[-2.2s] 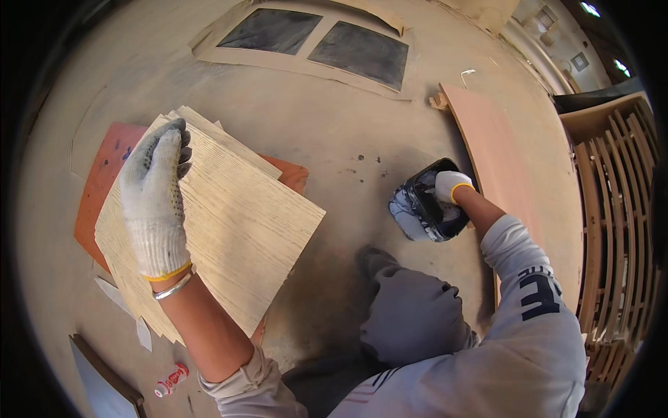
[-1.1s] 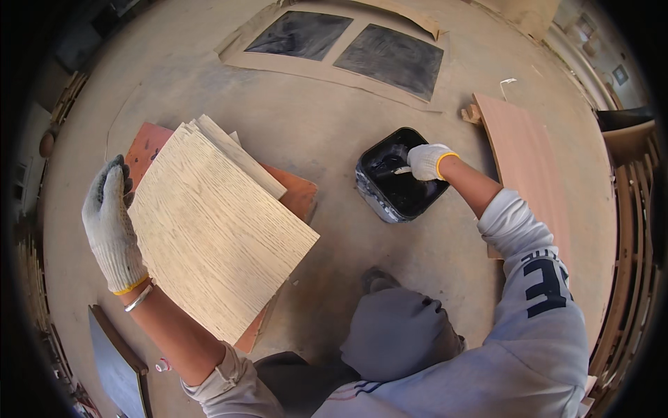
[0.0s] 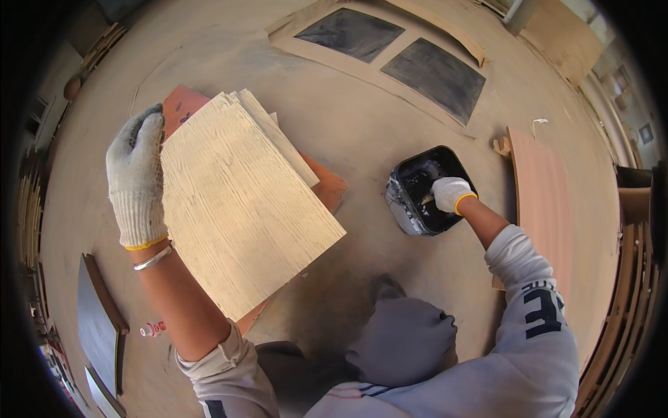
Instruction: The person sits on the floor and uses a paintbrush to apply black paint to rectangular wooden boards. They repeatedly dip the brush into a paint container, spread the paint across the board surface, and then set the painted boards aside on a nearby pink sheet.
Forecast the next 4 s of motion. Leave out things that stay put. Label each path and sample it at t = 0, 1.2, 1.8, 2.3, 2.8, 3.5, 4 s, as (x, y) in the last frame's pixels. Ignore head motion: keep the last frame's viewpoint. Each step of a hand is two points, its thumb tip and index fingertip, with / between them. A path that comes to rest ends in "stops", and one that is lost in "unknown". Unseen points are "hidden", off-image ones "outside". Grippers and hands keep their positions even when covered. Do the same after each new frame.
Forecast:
wide paintbrush with wooden handle: (424, 201) (445, 204) (463, 190) (463, 198) (452, 160) (256, 190) (238, 171)
left hand: (153, 116)/(155, 108) (108, 135)/(111, 125) (107, 138)/(112, 129) (102, 141)/(105, 129) (76, 167)/(80, 153) (49, 252)/(50, 244) (72, 293)/(73, 285)
right hand: (442, 199)/(442, 197) (464, 203)/(459, 197) (489, 202)/(479, 201) (488, 217)/(473, 216) (482, 186)/(460, 181) (281, 196)/(265, 186) (257, 178)/(249, 166)

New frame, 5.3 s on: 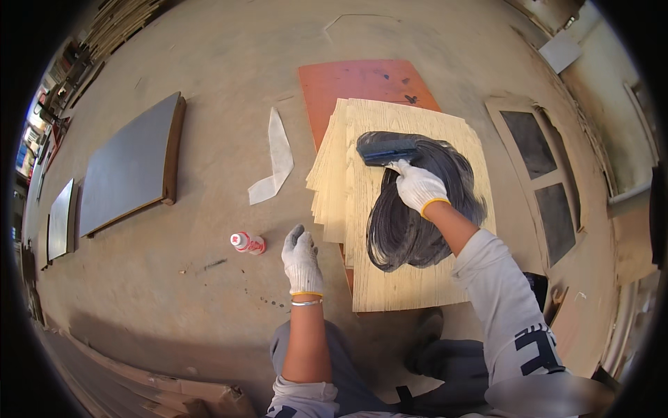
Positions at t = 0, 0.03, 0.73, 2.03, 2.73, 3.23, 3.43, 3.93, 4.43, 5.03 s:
wide paintbrush with wooden handle: (392, 159) (394, 158) (397, 145) (398, 194) (405, 294) (406, 292) (442, 279) (444, 256) (407, 273) (433, 277)
right hand: (408, 170)/(407, 162) (406, 175)/(405, 166) (407, 161)/(406, 157) (423, 214)/(415, 198) (434, 317)/(419, 297) (435, 314)/(421, 295) (469, 299)/(461, 278) (467, 229)/(463, 225) (402, 251)/(402, 242) (431, 255)/(429, 246)

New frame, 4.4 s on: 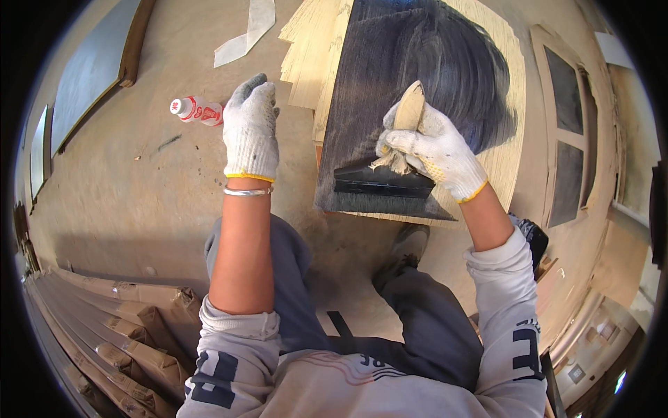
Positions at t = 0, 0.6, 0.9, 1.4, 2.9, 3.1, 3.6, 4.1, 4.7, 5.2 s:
wide paintbrush with wooden handle: (390, 167) (425, 183) (490, 202) (492, 212) (484, 162) (480, 181) (485, 193) (493, 145) (510, 75) (508, 59)
left hand: (266, 83)/(265, 75) (260, 86)/(263, 76) (249, 87)/(250, 77) (248, 85)/(249, 77) (447, 144)/(489, 145) (453, 179)/(477, 175) (461, 195)/(478, 188) (472, 143)/(487, 137) (504, 60)/(506, 62) (499, 47)/(502, 46)
right hand: (388, 133)/(389, 122) (429, 151)/(428, 138) (508, 170)/(505, 160) (509, 181)/(508, 171) (501, 216)/(516, 196) (521, 270)/(532, 260) (513, 276)/(522, 267) (506, 276)/(513, 267) (510, 260)/(516, 251) (510, 254)/(516, 243)

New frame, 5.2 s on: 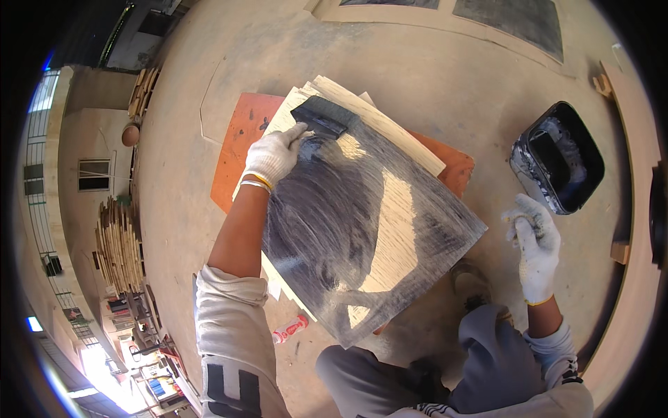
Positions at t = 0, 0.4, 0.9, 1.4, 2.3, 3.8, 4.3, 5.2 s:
wide paintbrush with wooden handle: (315, 123) (320, 125) (306, 154) (296, 153) (296, 135) (278, 176) (335, 188) (393, 224)
left hand: (298, 140)/(302, 127) (300, 142)/(305, 129) (308, 179)/(298, 173) (312, 172)/(308, 169) (318, 153)/(318, 153) (288, 194)/(284, 193) (317, 215)/(321, 187) (355, 242)/(379, 224)
right hand: (522, 220)/(519, 198) (514, 224)/(510, 202) (516, 229)/(513, 206) (509, 226)/(505, 205) (508, 228)/(504, 206) (512, 236)/(509, 214) (513, 235)/(509, 214) (509, 244)/(504, 223)

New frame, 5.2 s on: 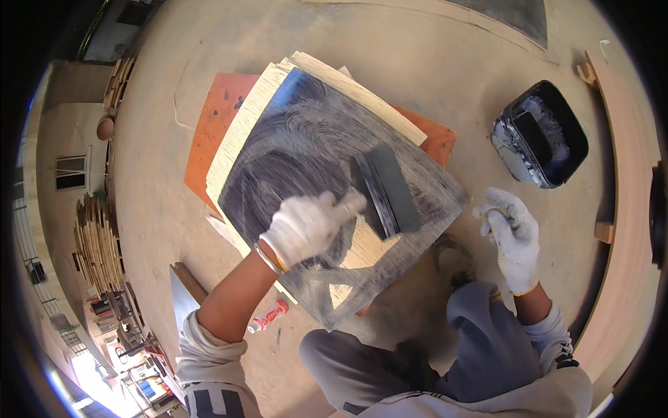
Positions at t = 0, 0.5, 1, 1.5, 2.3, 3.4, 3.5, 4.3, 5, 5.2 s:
wide paintbrush with wooden handle: (372, 196) (330, 245) (332, 207) (335, 271) (310, 303) (362, 226) (361, 238) (308, 302) (363, 212) (342, 149)
left hand: (332, 217)/(357, 197) (295, 264)/(316, 250) (298, 228)/(319, 210) (294, 288)/(318, 272) (301, 333)/(304, 312) (329, 247)/(341, 222) (332, 268)/(344, 242) (297, 333)/(300, 312) (352, 243)/(357, 221) (331, 179)/(331, 160)
right hand: (495, 215)/(488, 193) (498, 218)/(492, 196) (478, 219)/(468, 196) (485, 223)/(478, 200) (471, 215)/(460, 195) (477, 219)/(468, 196) (482, 219)/(473, 197) (492, 180)/(485, 161) (481, 178)/(468, 173) (476, 191)/(461, 184)

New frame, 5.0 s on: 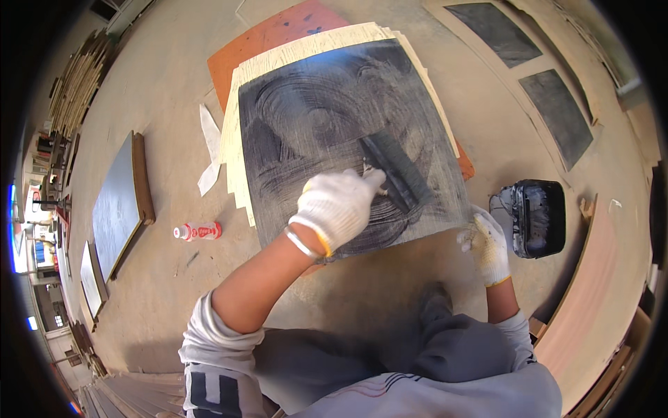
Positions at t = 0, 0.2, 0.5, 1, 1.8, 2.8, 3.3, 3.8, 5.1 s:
wide paintbrush with wooden handle: (386, 175) (399, 118) (285, 104) (294, 136) (418, 195) (306, 147) (287, 91) (155, 127) (369, 68)
thin rectangular wooden board: (348, 149) (354, 150) (354, 153) (357, 149) (372, 144) (370, 153) (368, 146) (451, 138) (614, 269)
left hand: (359, 195)/(374, 180) (374, 132)/(381, 120) (286, 130)/(273, 109) (280, 180)/(271, 177) (402, 212)/(393, 201) (304, 166)/(302, 154) (289, 131)/(287, 143) (179, 149)/(188, 167) (365, 98)/(358, 114)
right hand: (480, 215)/(469, 208) (470, 223)/(460, 212) (431, 240)/(412, 235) (445, 235)/(420, 229) (414, 297)/(394, 274) (411, 238)/(389, 232) (400, 214)/(386, 218) (493, 221)/(489, 210) (588, 290)/(589, 287)

